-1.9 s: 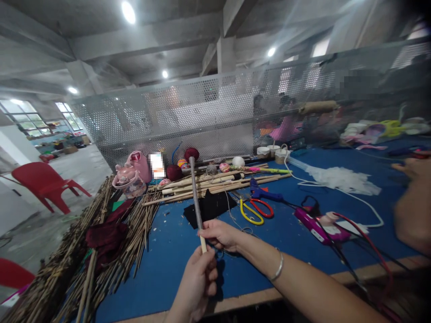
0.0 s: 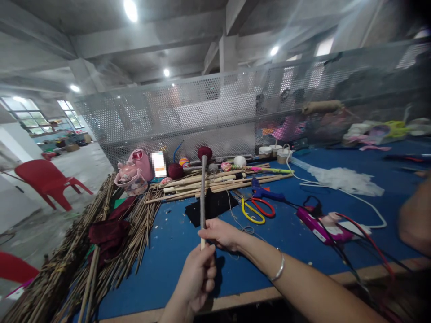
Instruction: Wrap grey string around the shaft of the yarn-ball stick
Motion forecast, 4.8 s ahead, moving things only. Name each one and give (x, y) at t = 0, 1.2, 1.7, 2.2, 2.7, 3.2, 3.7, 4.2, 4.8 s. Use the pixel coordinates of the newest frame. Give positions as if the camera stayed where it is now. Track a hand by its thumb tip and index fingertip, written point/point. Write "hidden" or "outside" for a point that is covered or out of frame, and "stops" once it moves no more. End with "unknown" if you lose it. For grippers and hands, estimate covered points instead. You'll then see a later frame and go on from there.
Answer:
grey string: (221, 250) (225, 255) (225, 252) (223, 251) (220, 244) (218, 247) (210, 237) (217, 238) (220, 247)
right hand: (198, 233)/(205, 235) (200, 231)/(201, 233) (201, 231)/(201, 233) (200, 231)/(202, 234) (200, 228)/(207, 230) (201, 228)/(198, 230) (202, 231)/(206, 231) stops

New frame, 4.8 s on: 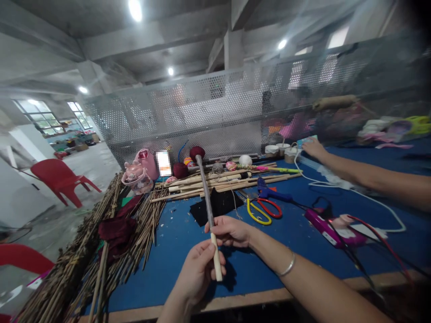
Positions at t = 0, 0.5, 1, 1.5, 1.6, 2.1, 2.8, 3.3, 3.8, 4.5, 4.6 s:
wooden stick with maroon yarn ball on top: (207, 201) (203, 203) (202, 204) (206, 205) (206, 205) (202, 205) (200, 204) (198, 205) (198, 204) (207, 203) (207, 203)
grey string: (226, 247) (224, 247) (222, 248) (222, 248) (223, 249) (222, 248) (207, 230) (205, 228) (205, 235) (240, 240) (240, 243)
left hand: (215, 242)/(220, 243) (216, 247)/(217, 246) (213, 245)/(214, 246) (214, 247)/(211, 253) (212, 245)/(212, 253) (215, 249)/(216, 254) (207, 243)/(205, 236) (204, 241)/(204, 243) (203, 241)/(202, 239) (208, 243)/(209, 247) (210, 243)/(209, 248)
right hand: (210, 230)/(208, 231) (208, 235)/(208, 236) (208, 236)/(208, 238) (206, 237)/(208, 236) (207, 236)/(207, 236) (207, 236)/(207, 238) (207, 228)/(208, 228) (205, 220)/(205, 215) (201, 234)/(205, 234) (204, 230)/(209, 230) (204, 229)/(210, 231)

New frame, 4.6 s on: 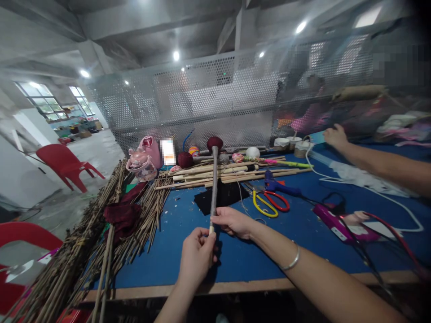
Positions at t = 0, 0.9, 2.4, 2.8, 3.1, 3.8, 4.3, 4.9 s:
grey string: (247, 233) (244, 237) (244, 239) (238, 241) stops
left hand: (216, 232)/(214, 237) (213, 230)/(216, 236) (219, 240)/(223, 239) (218, 236)/(220, 235) stops
right hand: (210, 218)/(215, 220) (212, 221)/(215, 224) (212, 227)/(213, 229) (212, 222)/(210, 226) stops

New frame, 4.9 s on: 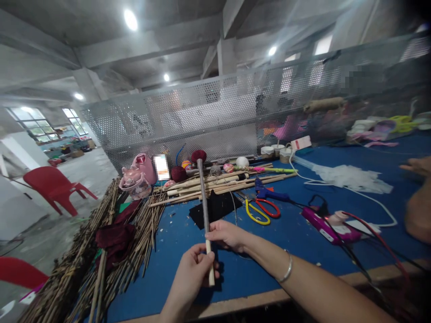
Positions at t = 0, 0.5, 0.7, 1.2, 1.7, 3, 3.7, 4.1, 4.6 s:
wooden stick with maroon yarn ball on top: (205, 207) (204, 206) (202, 206) (202, 205) (202, 204) (200, 208) (201, 202) (215, 205) (202, 200)
left hand: (214, 251)/(214, 250) (217, 253)/(217, 253) (215, 253)/(217, 253) (213, 252)/(216, 249) (211, 252)/(216, 251) (200, 210)/(204, 213) (200, 200)/(205, 201) (222, 214)/(220, 219) (203, 198)/(211, 205)
right hand: (205, 236)/(211, 237) (206, 235)/(209, 237) (206, 234)/(207, 237) (205, 233)/(205, 238) (207, 229)/(204, 233) (205, 237)/(209, 242) (209, 233)/(214, 235) (216, 239)/(217, 236) (209, 230)/(209, 230)

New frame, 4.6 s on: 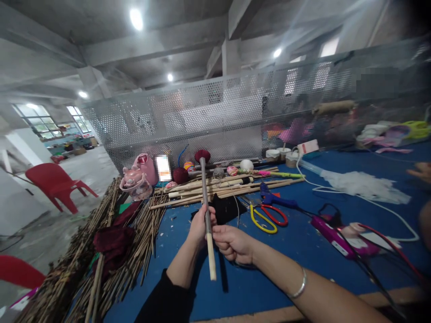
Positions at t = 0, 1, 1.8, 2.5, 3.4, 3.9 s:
wooden stick with maroon yarn ball on top: (206, 205) (216, 208) (209, 208) (211, 208) (204, 212) (206, 214)
left hand: (207, 203)/(215, 210) (219, 245)/(215, 234) (206, 245)/(208, 251) (217, 255)/(221, 257) (221, 263)/(219, 263) (220, 264)/(218, 263)
right hand: (213, 238)/(213, 238) (218, 245)/(219, 244) (210, 241)/(211, 246) (211, 239)/(211, 243) (208, 250)/(213, 252) (206, 253)/(214, 255)

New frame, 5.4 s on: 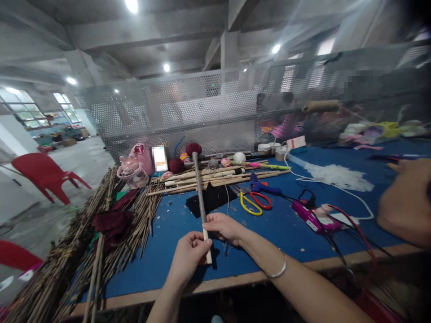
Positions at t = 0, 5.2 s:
grey string: (226, 248) (212, 153)
right hand: (202, 225)/(208, 226) (210, 139)/(209, 144)

